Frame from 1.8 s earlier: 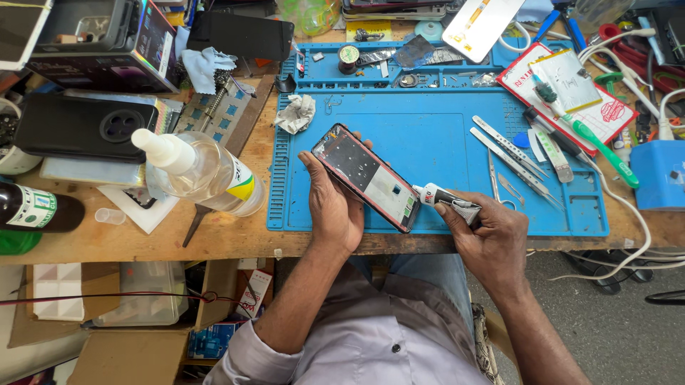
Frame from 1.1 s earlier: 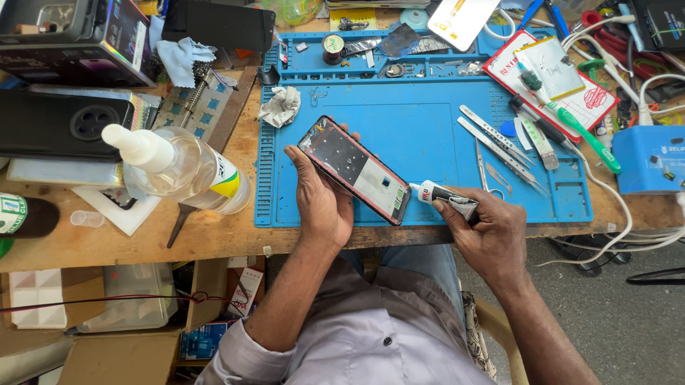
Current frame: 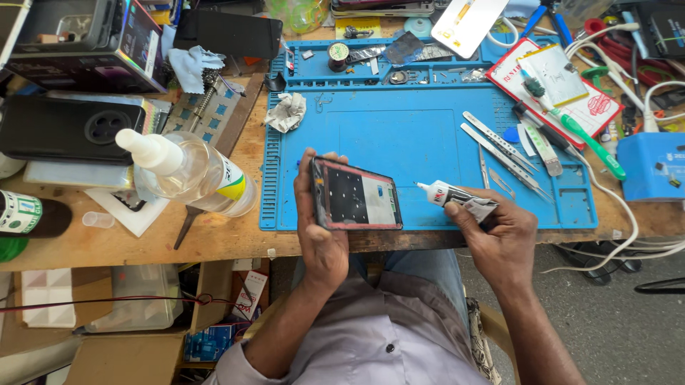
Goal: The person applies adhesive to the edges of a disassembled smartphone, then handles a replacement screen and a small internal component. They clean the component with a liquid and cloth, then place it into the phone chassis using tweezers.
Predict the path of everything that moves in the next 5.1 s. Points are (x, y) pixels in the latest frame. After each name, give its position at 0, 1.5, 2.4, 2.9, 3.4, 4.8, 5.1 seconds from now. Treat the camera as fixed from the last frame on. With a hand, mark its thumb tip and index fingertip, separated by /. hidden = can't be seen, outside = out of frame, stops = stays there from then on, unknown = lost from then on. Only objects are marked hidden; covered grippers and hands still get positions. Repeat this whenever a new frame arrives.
black and white adhesive tube: (458, 199) (432, 198) (426, 206) (424, 207) (426, 209) (443, 231) (447, 235)
left hand: (307, 236)/(309, 154) (309, 251)/(308, 170) (324, 246)/(316, 166) (330, 246)/(321, 162) (332, 246)/(323, 162) (339, 243)/(329, 159) (339, 243)/(328, 163)
right hand: (450, 206)/(456, 192) (421, 204)/(427, 188) (422, 213)/(426, 193) (421, 214)/(423, 197) (423, 219)/(425, 197) (439, 238)/(441, 218) (443, 243)/(446, 223)

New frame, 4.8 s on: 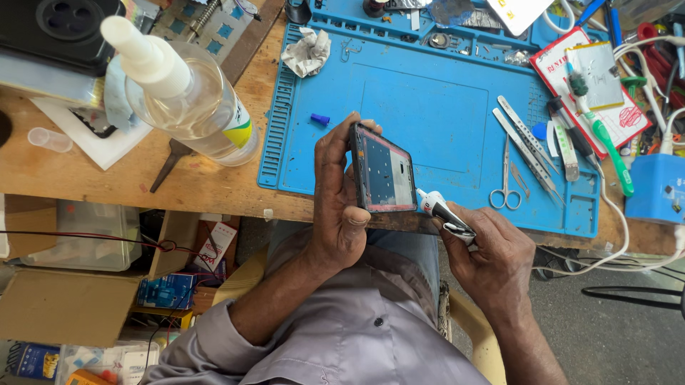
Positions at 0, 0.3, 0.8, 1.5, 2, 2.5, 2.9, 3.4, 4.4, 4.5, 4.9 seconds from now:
red-edged phone chassis: (383, 170) (383, 170) (385, 171) (393, 166) (379, 152) (378, 152) (393, 141) (413, 151) stops
black and white adhesive tube: (446, 217) (449, 222) (452, 231) (494, 224) (498, 187) (480, 161) (494, 166) (508, 167) (473, 167) (459, 182) (401, 263)
crumpled white tissue: (306, 51) (306, 51) (306, 51) (306, 51) (306, 51) (306, 51) (306, 51) (306, 51) (436, 136) (432, 164) (361, 236)
left hand: (354, 217)/(349, 118) (354, 216)/(346, 124) (353, 219)/(345, 124) (310, 186)/(317, 108) (291, 112)/(353, 87) (300, 111)/(363, 88) (300, 102)/(380, 83) (256, 131)/(328, 106) (417, 142)/(434, 125) (416, 171)/(425, 155) (355, 235)/(352, 233)
right hand: (440, 224)/(448, 203) (442, 229)/(450, 210) (444, 239)/(451, 215) (490, 233)/(490, 222) (500, 195)/(497, 183) (479, 170)/(479, 152) (493, 174)/(493, 155) (507, 176)/(507, 164) (477, 180)/(469, 158) (460, 195)/(458, 173) (392, 272)/(404, 242)

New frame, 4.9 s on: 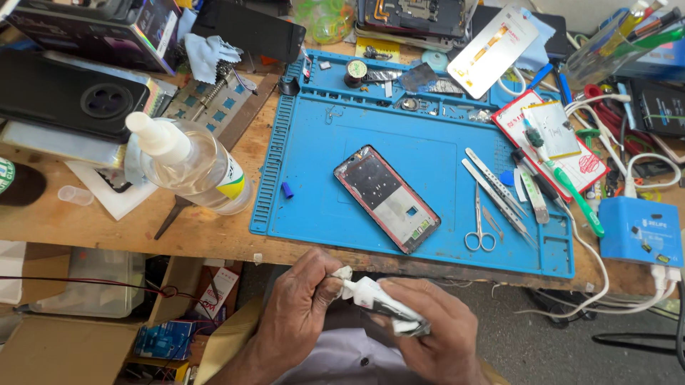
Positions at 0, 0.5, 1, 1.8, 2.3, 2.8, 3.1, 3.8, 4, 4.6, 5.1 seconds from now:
black and white adhesive tube: (385, 305) (392, 319) (428, 307) (488, 209) (473, 223) (430, 232) (405, 226) (396, 223) (398, 222) (398, 224) (403, 243)
crumpled white tissue: (341, 278) (336, 316) (353, 302) (312, 116) (316, 145) stops
small blue tube cap: (287, 189) (287, 189) (287, 189) hidden hidden (300, 203) (330, 213) (337, 215) (337, 216) (338, 218) (335, 190)
left hand: (341, 278)/(338, 276) (333, 304)/(330, 312) (349, 300)/(345, 291) (306, 130)/(310, 124) (292, 187)/(305, 162) (321, 207)/(311, 179) (322, 210)/(312, 193) (328, 207)/(318, 195) (328, 207)/(317, 195) (329, 207)/(318, 197) (336, 214)/(314, 200)
right hand: (378, 315)/(386, 284) (384, 331)/(390, 299) (424, 325)/(432, 290) (481, 218)/(488, 197) (481, 239)/(480, 210) (428, 247)/(437, 218) (405, 233)/(406, 211) (398, 230)/(395, 209) (398, 231)/(396, 210) (398, 232)/(396, 210) (392, 246)/(408, 224)

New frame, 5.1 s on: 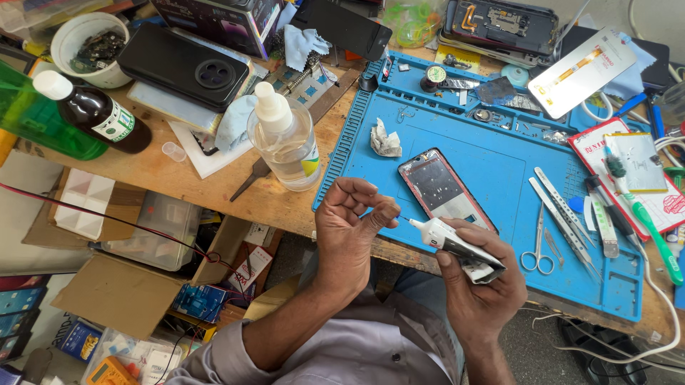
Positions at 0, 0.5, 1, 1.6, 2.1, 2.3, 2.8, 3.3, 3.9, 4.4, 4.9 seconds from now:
black and white adhesive tube: (458, 247) (448, 160) (352, 101) stops
small blue tube cap: (400, 184) (401, 159) (364, 138) (321, 114) stops
replacement screen with orange flex cable: (581, 72) (581, 72) (581, 72) (581, 72) (581, 72) (581, 72) (609, 64) (511, 258) (493, 324) (472, 334) (463, 339)
left hand: (394, 208)/(374, 192) (359, 186)/(368, 161) (313, 186)/(376, 174) (333, 219)/(367, 208) (352, 210)/(350, 197) (375, 210)/(375, 193) (379, 211)/(381, 183) (471, 229)/(473, 179) (466, 279)/(494, 252) (458, 300)/(483, 284) (457, 312)/(481, 287)
right hand: (444, 249)/(464, 231) (436, 167)/(451, 142) (409, 153)/(404, 143) (390, 217)/(397, 214) (630, 149)/(639, 127) (561, 81)/(602, 64) (544, 85)/(662, 41) (450, 276)/(560, 246) (533, 322)/(548, 306) (558, 323)/(550, 315) (491, 316)/(495, 298)

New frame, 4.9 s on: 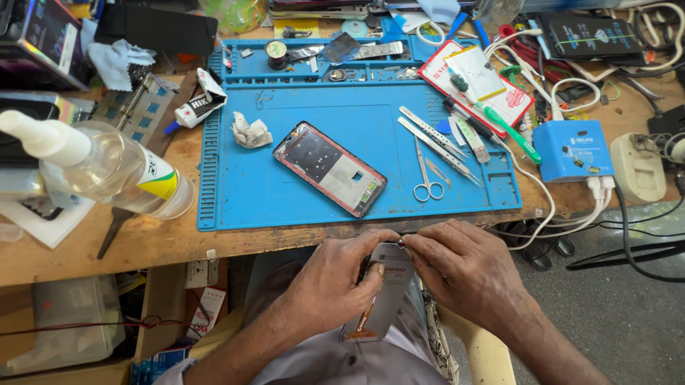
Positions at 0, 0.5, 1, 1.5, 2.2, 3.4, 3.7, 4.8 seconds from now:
replacement screen with orange flex cable: (380, 291) (376, 298) (377, 303) (378, 303) (374, 300) (368, 294) (374, 303) (379, 310)
plain silver tweezers: (438, 150) (438, 150) (438, 150) (438, 150) (438, 150) (438, 150) (438, 150) (484, 259)
perforated silver tweezers: (431, 132) (431, 132) (431, 132) (431, 132) (431, 130) (464, 128) stops
left hand: (381, 267)/(395, 234) (380, 275)/(396, 241) (383, 281)/(396, 248) (381, 282)/(397, 248) (365, 266)/(383, 241) (358, 269)/(375, 245) (366, 269)/(385, 247) (370, 276)/(390, 254)
right hand: (413, 256)/(408, 239) (410, 267)/(409, 249) (411, 269)/(410, 257) (412, 269)/(414, 256) (430, 191)/(436, 167) (466, 135)/(463, 98) (483, 159)/(496, 123) (444, 263)/(456, 248)

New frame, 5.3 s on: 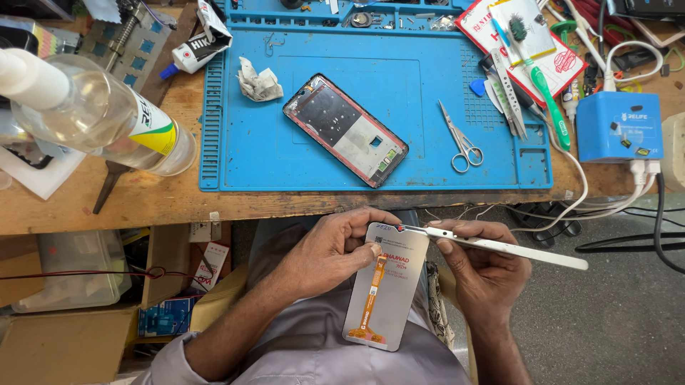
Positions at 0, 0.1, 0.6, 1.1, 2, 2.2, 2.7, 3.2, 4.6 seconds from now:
replacement screen with orange flex cable: (385, 287) (386, 287) (382, 290) (383, 291) (379, 295) (379, 293) (384, 292) (385, 287) (490, 134)
plain silver tweezers: (495, 246) (493, 245) (484, 244) (460, 247) (415, 252) (417, 254) (523, 137) (510, 114) hidden
left hand: (377, 249)/(398, 228) (376, 250)/(398, 227) (375, 247)/(396, 228) (378, 247)/(397, 236) (385, 251)/(408, 234) (385, 250)/(405, 233) (383, 248)/(401, 227) (377, 246)/(390, 217) (295, 99)/(287, 66)
right hand: (444, 242)/(459, 228) (443, 240)/(458, 226) (439, 241)/(454, 229) (477, 213)/(465, 220) (409, 253)/(415, 232) (410, 251)/(420, 234) (504, 161)/(505, 138) (506, 147)/(528, 97) (467, 174)/(478, 122)

